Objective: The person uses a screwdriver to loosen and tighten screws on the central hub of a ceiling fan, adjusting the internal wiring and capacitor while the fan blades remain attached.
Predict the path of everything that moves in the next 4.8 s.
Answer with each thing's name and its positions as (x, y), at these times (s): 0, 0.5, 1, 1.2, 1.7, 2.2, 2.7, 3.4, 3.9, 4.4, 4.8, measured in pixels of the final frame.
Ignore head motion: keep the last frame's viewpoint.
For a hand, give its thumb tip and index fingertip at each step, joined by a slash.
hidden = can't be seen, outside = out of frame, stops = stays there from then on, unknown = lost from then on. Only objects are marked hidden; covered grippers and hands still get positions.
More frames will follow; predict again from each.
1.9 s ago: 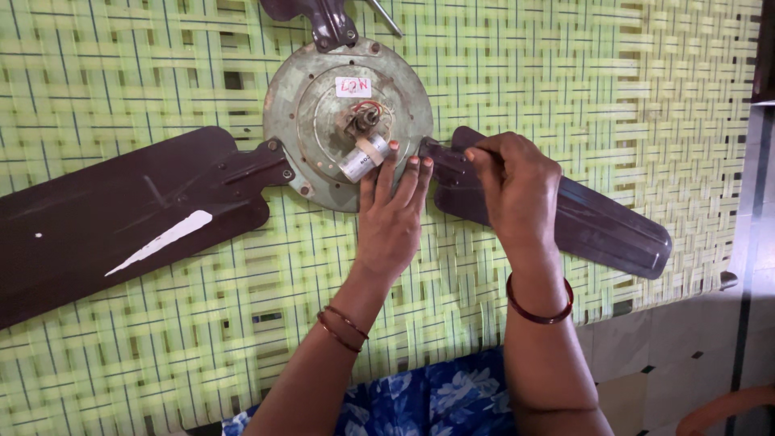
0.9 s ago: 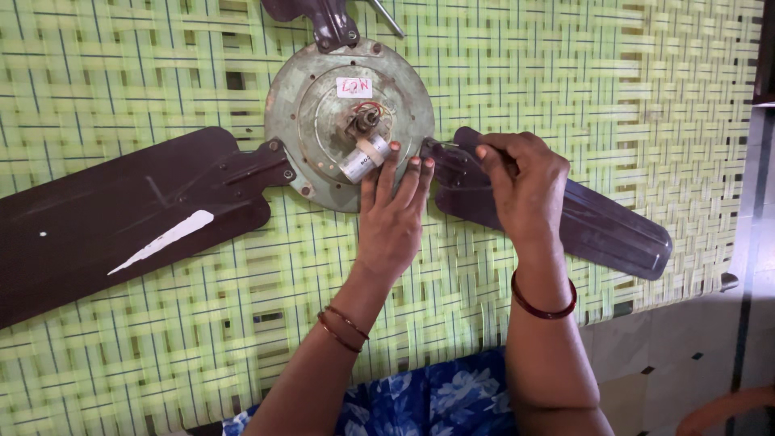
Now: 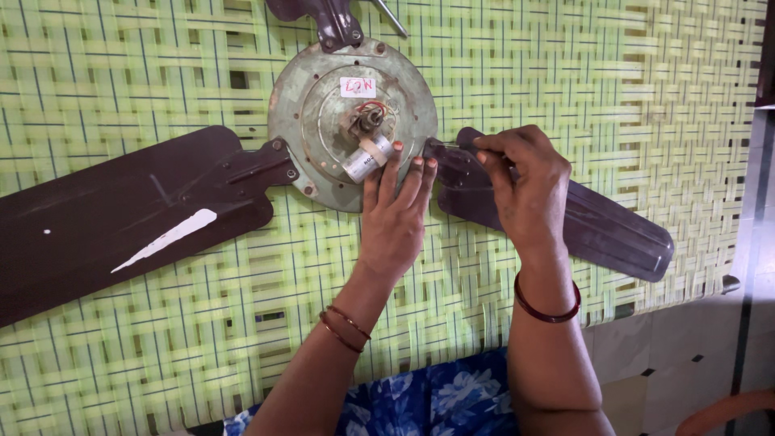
right hand: (482, 151)/(481, 141) (477, 152)/(480, 142) (479, 152)/(481, 140) (479, 153)/(482, 141) (479, 149)/(481, 139) (483, 149)/(485, 141) (467, 145)/(487, 152) (475, 135)/(492, 165) (481, 158)/(478, 142) (471, 142)/(493, 166) (476, 139)/(481, 143)

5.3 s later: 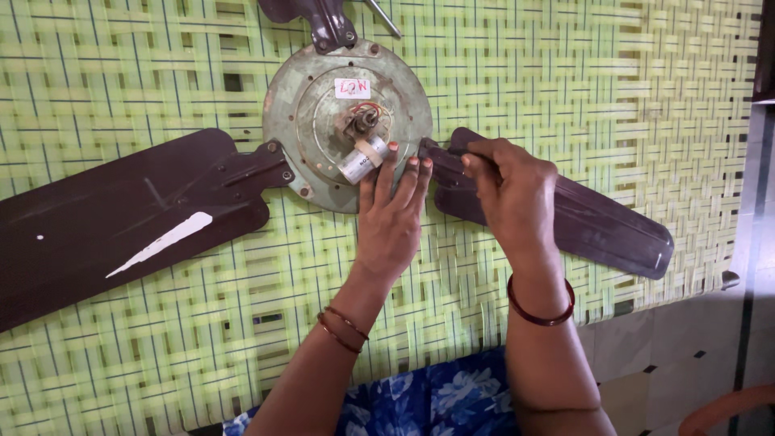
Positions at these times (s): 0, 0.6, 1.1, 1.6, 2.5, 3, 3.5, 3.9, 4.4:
right hand: (468, 155)/(472, 150) (471, 139)/(485, 163) (471, 153)/(475, 142) (465, 134)/(461, 117) (434, 147)/(456, 134) (468, 138)/(475, 131) (458, 150)/(471, 146) stops

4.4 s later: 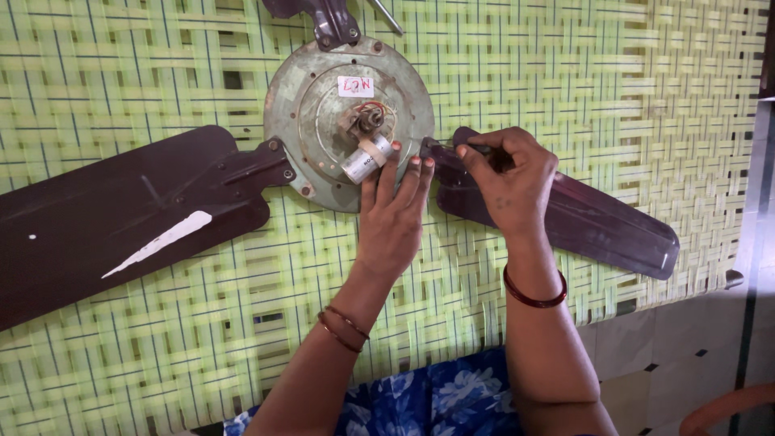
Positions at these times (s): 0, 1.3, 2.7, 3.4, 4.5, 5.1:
small dark screwdriver: (477, 149) (461, 149) (457, 152) (472, 148) stops
right hand: (463, 149)/(473, 146) (447, 144)/(464, 145) (440, 138)/(459, 151) (456, 144)/(470, 141) (471, 132)/(476, 142) (475, 138)/(473, 134)

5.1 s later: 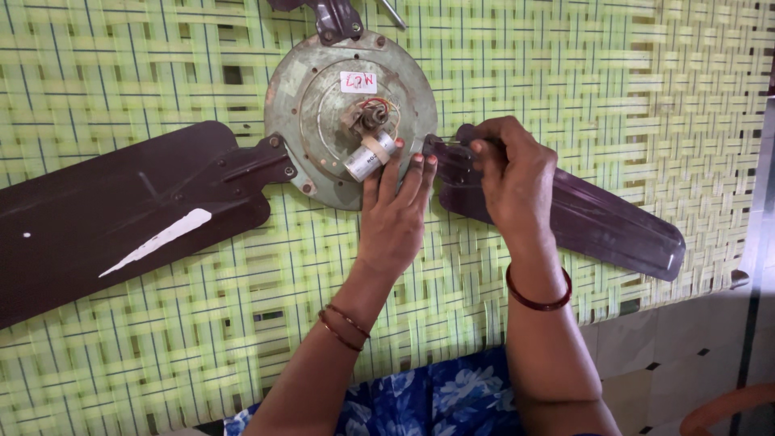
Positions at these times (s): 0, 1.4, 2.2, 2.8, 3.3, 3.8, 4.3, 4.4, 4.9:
small dark screwdriver: (470, 144) (457, 142) (460, 144) (457, 145) (451, 144) (451, 144) (462, 148) stops
right hand: (479, 135)/(477, 131) (465, 145)/(467, 138) (470, 148)/(473, 137) (468, 152)/(464, 140) (462, 151)/(456, 141) (464, 148)/(460, 141) (466, 151)/(468, 140) (464, 155)/(467, 146) (459, 158)/(461, 143)

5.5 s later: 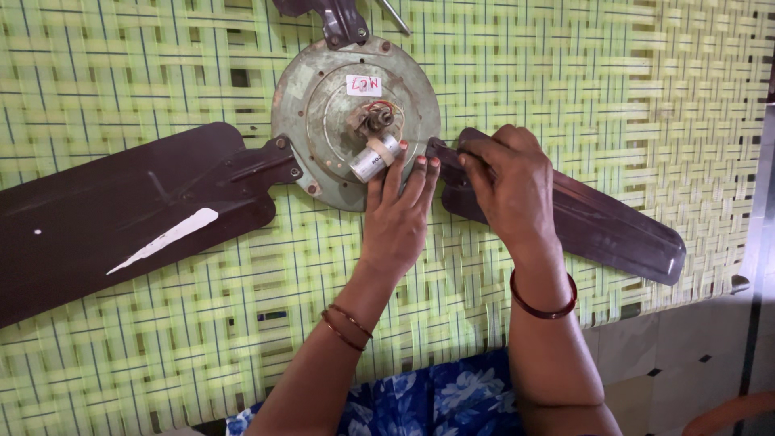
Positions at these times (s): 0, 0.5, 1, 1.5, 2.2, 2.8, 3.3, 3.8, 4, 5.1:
small dark screwdriver: (461, 153) (454, 143) (454, 145) (451, 145) (469, 140) (466, 142) (467, 144) (464, 151) (459, 149) (476, 135)
right hand: (464, 156)/(466, 143) (460, 142)/(465, 139) (458, 141)/(464, 144) (456, 140)/(464, 149) (467, 133)/(460, 120) (468, 139)/(460, 139) (466, 142)/(459, 141) (467, 150)/(455, 142) (454, 150)/(443, 143) (503, 129)/(491, 125)

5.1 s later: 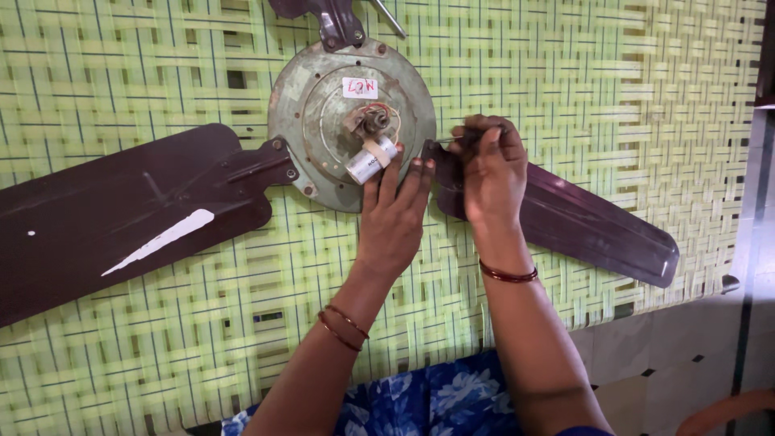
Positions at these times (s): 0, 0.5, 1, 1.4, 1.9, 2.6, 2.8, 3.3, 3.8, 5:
ceiling fan with brown blades: (351, 126) (351, 126) (351, 127) (358, 131) (353, 125) (363, 127) (366, 128) stops
small dark screwdriver: (470, 137) (454, 131) (444, 137) (435, 125) (432, 145) (460, 121) (439, 140) (421, 130) (431, 133) (419, 144)
silver cylindrical capacitor: (372, 160) (372, 160) (372, 160) (372, 160) (372, 160) (372, 160) (372, 160) (379, 154) (355, 124) (365, 71)
left hand: (411, 203)/(425, 164) (423, 199)/(428, 174) (394, 164)/(327, 107) (395, 173)/(351, 110) (394, 171)/(348, 110) (388, 168)/(347, 108) (386, 171)/(328, 111) (377, 156)/(360, 105) (358, 145)/(334, 73) (369, 147)/(365, 100)
right hand: (496, 131)/(485, 126) (466, 133)/(463, 130) (457, 132)/(447, 122) (441, 128)/(438, 127) (436, 145)/(433, 141) (462, 131)/(468, 113) (448, 137)/(437, 128) (393, 170)/(410, 145) (431, 139)/(434, 113) (428, 154)/(432, 149)

